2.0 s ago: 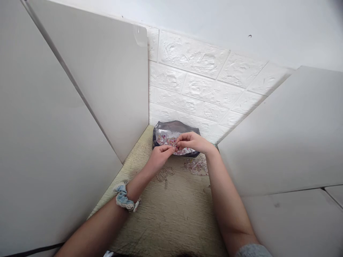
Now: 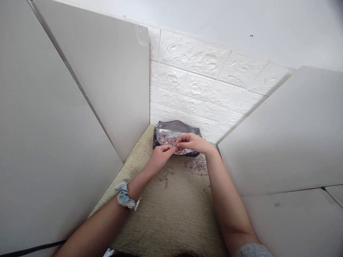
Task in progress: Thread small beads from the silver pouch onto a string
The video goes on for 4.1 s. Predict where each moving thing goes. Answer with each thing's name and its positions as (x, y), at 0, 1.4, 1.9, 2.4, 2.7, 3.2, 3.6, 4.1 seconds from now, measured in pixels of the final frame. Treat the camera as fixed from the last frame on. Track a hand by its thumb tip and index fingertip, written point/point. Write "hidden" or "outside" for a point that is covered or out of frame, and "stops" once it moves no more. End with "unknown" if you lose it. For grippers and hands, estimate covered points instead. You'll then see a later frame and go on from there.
left hand: (177, 148)/(178, 154) (176, 149)/(176, 155) (177, 149)/(178, 154) (176, 147)/(173, 155) (174, 146)/(173, 153) (171, 142)/(175, 147) (174, 144)/(172, 149) (174, 144)/(174, 148)
right hand: (178, 146)/(176, 148) (178, 146)/(177, 148) (177, 147)/(176, 149) (176, 149)/(175, 149) (175, 147)/(175, 147) (175, 145)/(175, 149) (175, 135)/(181, 145) (176, 143)/(173, 141)

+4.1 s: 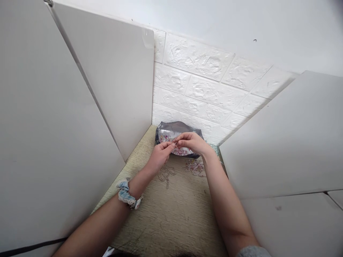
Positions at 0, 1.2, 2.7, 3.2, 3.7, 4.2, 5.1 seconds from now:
left hand: (177, 145)/(176, 149) (174, 145)/(172, 151) (174, 146)/(168, 153) stops

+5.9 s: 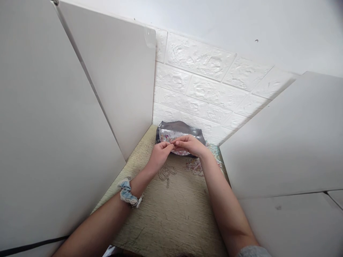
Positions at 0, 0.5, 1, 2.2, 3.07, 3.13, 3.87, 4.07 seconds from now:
left hand: (174, 145)/(172, 151) (174, 144)/(175, 148) (174, 144)/(173, 149) (174, 143)/(175, 148) (172, 139)/(172, 145) (174, 139)/(173, 145) (182, 154)/(181, 157) (181, 156)/(179, 162)

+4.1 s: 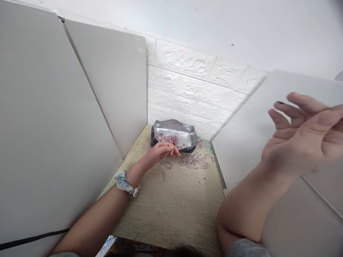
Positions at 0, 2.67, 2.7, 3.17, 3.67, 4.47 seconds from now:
thin beaded string: (167, 164) (177, 157) (178, 158) (179, 162) stops
left hand: (173, 149)/(172, 155) (178, 158)/(180, 160) (178, 159)/(179, 161) (178, 163)/(177, 165) (179, 164)/(179, 166) (179, 165)/(178, 167)

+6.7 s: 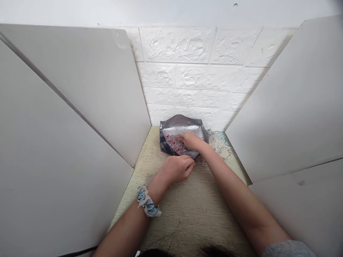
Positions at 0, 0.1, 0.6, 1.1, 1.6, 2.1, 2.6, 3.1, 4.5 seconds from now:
right hand: (182, 140)/(181, 143) (181, 139)/(181, 143) (183, 142)/(180, 145) (181, 140)/(180, 143) (189, 123)/(188, 126) (192, 145)/(188, 147) (187, 135)/(187, 138) (191, 139)/(192, 141) (193, 141)/(190, 142)

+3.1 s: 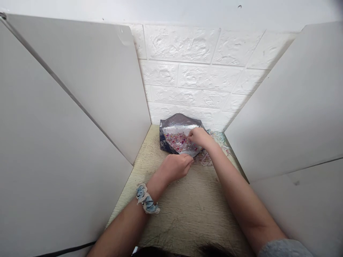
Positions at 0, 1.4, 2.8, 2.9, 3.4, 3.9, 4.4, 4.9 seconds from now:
right hand: (190, 139)/(192, 141) (192, 140)/(190, 141) (189, 143)/(190, 142) (188, 143)/(190, 142) (188, 130)/(189, 132) (193, 138)/(194, 139) (193, 141)/(193, 139) (192, 123)/(192, 130)

